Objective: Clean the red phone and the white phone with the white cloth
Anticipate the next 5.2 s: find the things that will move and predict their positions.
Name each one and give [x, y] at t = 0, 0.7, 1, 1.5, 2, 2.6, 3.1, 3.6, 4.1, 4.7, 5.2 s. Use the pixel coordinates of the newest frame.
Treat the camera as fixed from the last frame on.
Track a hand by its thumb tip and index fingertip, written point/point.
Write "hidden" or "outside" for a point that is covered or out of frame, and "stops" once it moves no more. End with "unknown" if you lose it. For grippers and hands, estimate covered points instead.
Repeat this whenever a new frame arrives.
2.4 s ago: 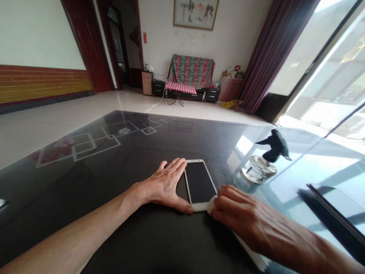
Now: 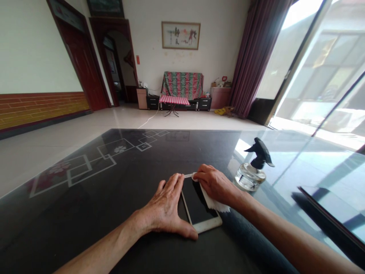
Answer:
white phone with black screen: [198, 202] [198, 202] [199, 202] [198, 201] [198, 201] [191, 211] [192, 212] stops
white cloth: [212, 199] [206, 196] [203, 204] [209, 197] [208, 197] [205, 206] [207, 207] [202, 209] [202, 217] [201, 217] [199, 212]
left hand: [196, 238]/[183, 175] [197, 241]/[179, 175] [198, 240]/[180, 175] [198, 239]/[180, 175] [191, 232]/[180, 177] [175, 242]/[177, 179] unknown
right hand: [199, 177]/[193, 180] [195, 175]/[190, 179] [189, 181]/[183, 182] [197, 175]/[190, 177] [198, 174]/[190, 175] [192, 181]/[186, 185] [194, 182]/[188, 187] [186, 187]/[179, 190] [186, 194]/[178, 202] [184, 194]/[177, 200] [184, 188]/[177, 192]

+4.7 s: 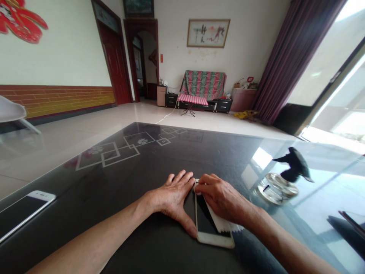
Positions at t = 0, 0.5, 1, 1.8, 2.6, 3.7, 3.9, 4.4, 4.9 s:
white cloth: [220, 218] [218, 213] [218, 209] [228, 212] [235, 213] [245, 239] [251, 257] [244, 239] [234, 214]
right hand: [203, 193]/[196, 198] [203, 187]/[196, 190] [208, 183]/[199, 183] [217, 184]/[208, 184] [225, 184]/[215, 186] [232, 202]/[220, 203] [237, 214]/[223, 214] [231, 203]/[219, 203] [223, 185]/[214, 187]

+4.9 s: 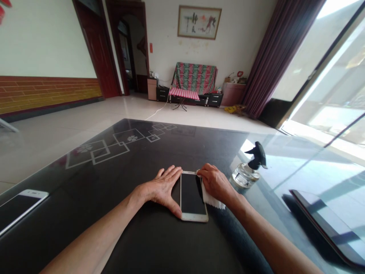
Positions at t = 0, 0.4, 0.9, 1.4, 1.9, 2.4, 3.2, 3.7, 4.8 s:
white cloth: [210, 197] [223, 233] [220, 228] [211, 194] [223, 230] [224, 240] [227, 247] [216, 247] [214, 236]
right hand: [203, 174]/[196, 177] [214, 203]/[205, 207] [212, 200]/[201, 202] [204, 173]/[197, 175] [213, 202]/[203, 203] [221, 222]/[212, 230] [219, 218]/[209, 227] [209, 223]/[196, 231] [206, 212]/[196, 217]

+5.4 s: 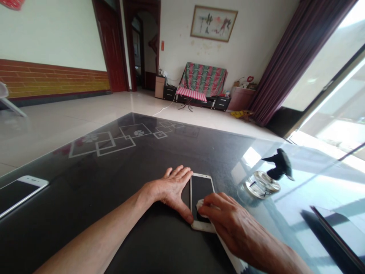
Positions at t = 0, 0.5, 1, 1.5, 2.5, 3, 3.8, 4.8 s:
white cloth: [228, 248] [221, 227] [218, 216] [212, 214] [211, 209] [211, 211] [210, 203] [216, 200]
left hand: [190, 220]/[194, 171] [189, 220]/[194, 170] [190, 221]/[194, 170] [190, 221]/[194, 171] [190, 216]/[194, 171] [191, 214]/[193, 172] stops
right hand: [217, 218]/[201, 220] [214, 210]/[199, 205] [209, 199]/[197, 196] [204, 198]/[193, 199] [200, 189]/[191, 191] [203, 193]/[193, 194] [202, 183]/[191, 181] [213, 180]/[203, 178]

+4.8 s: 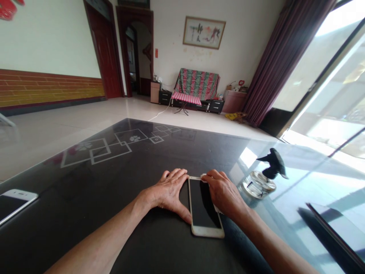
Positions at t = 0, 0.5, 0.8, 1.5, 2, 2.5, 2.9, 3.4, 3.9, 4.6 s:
white cloth: [215, 203] [217, 203] [220, 204] [228, 228] [222, 202] [237, 241] [234, 238] [240, 250] outside outside
right hand: [210, 182]/[201, 181] [211, 182]/[202, 184] [215, 183]/[204, 184] [223, 202]/[209, 200] [214, 181]/[204, 182] [229, 215]/[212, 211] [227, 212]/[212, 208] [229, 216]/[213, 216] [240, 239]/[219, 241] [229, 245]/[213, 249]

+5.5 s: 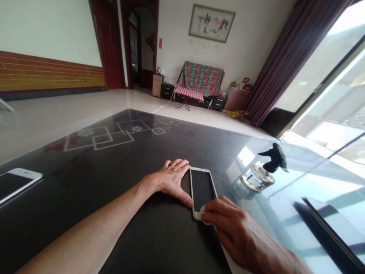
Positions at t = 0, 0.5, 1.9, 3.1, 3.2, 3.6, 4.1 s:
white cloth: [227, 254] [228, 255] [227, 245] [224, 225] [229, 239] [219, 202] [224, 208]
right hand: [221, 226]/[200, 224] [219, 225]/[198, 223] [218, 218]/[199, 216] [215, 201]/[199, 199] [220, 213]/[202, 210] [213, 183]/[202, 183] [216, 186]/[203, 186]

